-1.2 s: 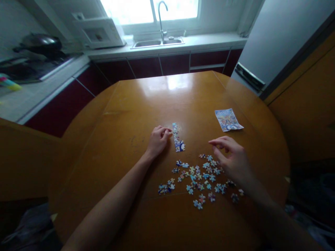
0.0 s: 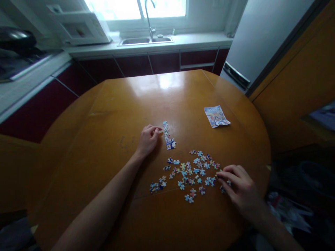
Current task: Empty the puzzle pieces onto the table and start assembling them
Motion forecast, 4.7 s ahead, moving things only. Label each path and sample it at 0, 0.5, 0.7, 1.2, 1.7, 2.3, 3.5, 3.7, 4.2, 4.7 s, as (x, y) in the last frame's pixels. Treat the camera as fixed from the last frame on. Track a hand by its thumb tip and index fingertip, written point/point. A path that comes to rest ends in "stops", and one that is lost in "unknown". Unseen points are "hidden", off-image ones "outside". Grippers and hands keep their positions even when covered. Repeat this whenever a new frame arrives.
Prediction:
pink and purple puzzle piece: (215, 165) (215, 165) (215, 165) (215, 165) (215, 165) (217, 165) (181, 138) (171, 137) stops
left hand: (158, 129)/(162, 131) (158, 129)/(162, 131) (158, 129)/(161, 131) (158, 129)/(162, 131) (158, 129)/(161, 131) (158, 129)/(161, 131) (163, 135)/(167, 135) (163, 138)/(168, 140) stops
right hand: (222, 179)/(217, 177) (237, 175)/(235, 173) (240, 174)/(236, 172) (226, 183)/(223, 185) (230, 174)/(227, 175) (219, 163)/(218, 164) (184, 139)/(183, 141) (174, 135)/(173, 136) (171, 137)/(170, 139) (171, 137)/(172, 137)

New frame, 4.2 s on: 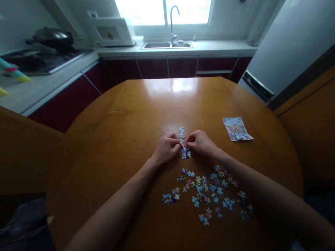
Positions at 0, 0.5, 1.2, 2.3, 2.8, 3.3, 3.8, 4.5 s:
left hand: (179, 144)/(183, 148) (179, 145)/(185, 147) (181, 145)/(187, 147) (172, 141)/(179, 139) stops
right hand: (186, 144)/(186, 146) (187, 145)/(188, 145) (193, 146)/(189, 150) (218, 138)/(213, 138) (218, 141)/(212, 142) (213, 146)/(210, 145) (217, 201)/(213, 204) (214, 213)/(212, 219)

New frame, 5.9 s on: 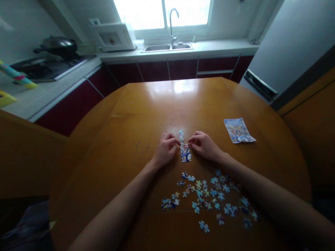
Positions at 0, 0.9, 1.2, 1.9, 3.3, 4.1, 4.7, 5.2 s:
left hand: (174, 144)/(181, 147) (176, 144)/(182, 148) (177, 145)/(183, 148) (178, 144)/(183, 147) (179, 146)/(187, 147) stops

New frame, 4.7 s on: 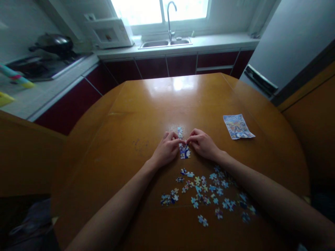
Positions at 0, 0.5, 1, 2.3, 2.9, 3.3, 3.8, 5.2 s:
multicolored puzzle piece: (167, 199) (167, 199) (167, 199) (167, 199) (167, 199) (167, 199) (167, 199) (171, 186)
left hand: (178, 145)/(186, 144) (178, 145)/(186, 145) (175, 143)/(184, 138) (174, 139)/(179, 139) stops
right hand: (190, 141)/(187, 146) (191, 141)/(187, 145) (198, 134)/(192, 136) (177, 191)/(175, 193) (178, 185)/(177, 188) (177, 188)/(179, 187) (177, 189)/(181, 187) (178, 181)/(179, 184)

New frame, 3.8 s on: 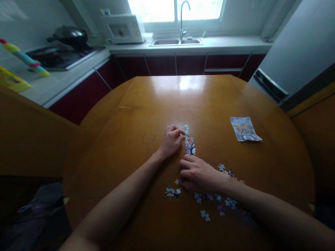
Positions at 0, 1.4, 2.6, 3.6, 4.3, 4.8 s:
multicolored puzzle piece: (172, 192) (177, 178) (190, 136) stops
right hand: (181, 183)/(185, 181) (184, 174)/(185, 177) (193, 136)/(191, 138) (197, 137)/(192, 141) (196, 137)/(191, 140) (195, 134)/(192, 136)

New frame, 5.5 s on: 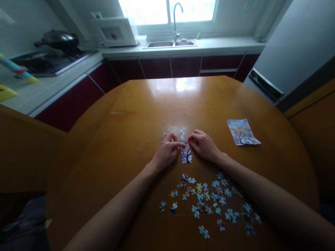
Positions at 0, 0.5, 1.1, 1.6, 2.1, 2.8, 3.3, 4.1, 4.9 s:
multicolored puzzle piece: (187, 143) (192, 136) (206, 170) stops
pale pink puzzle piece: (185, 196) (185, 196) (185, 196) (186, 196) (186, 191) (195, 166) stops
blue puzzle piece: (162, 206) (162, 206) (162, 206) (162, 206) (162, 206) (162, 206) (162, 206) (199, 147) (209, 161)
right hand: (190, 142)/(189, 144) (194, 136)/(195, 137) (211, 170)/(209, 172) (190, 196)/(188, 199) (190, 191)/(190, 193) (199, 166)/(198, 170) (165, 204)/(166, 205) (201, 149)/(200, 149) (212, 156)/(210, 159)

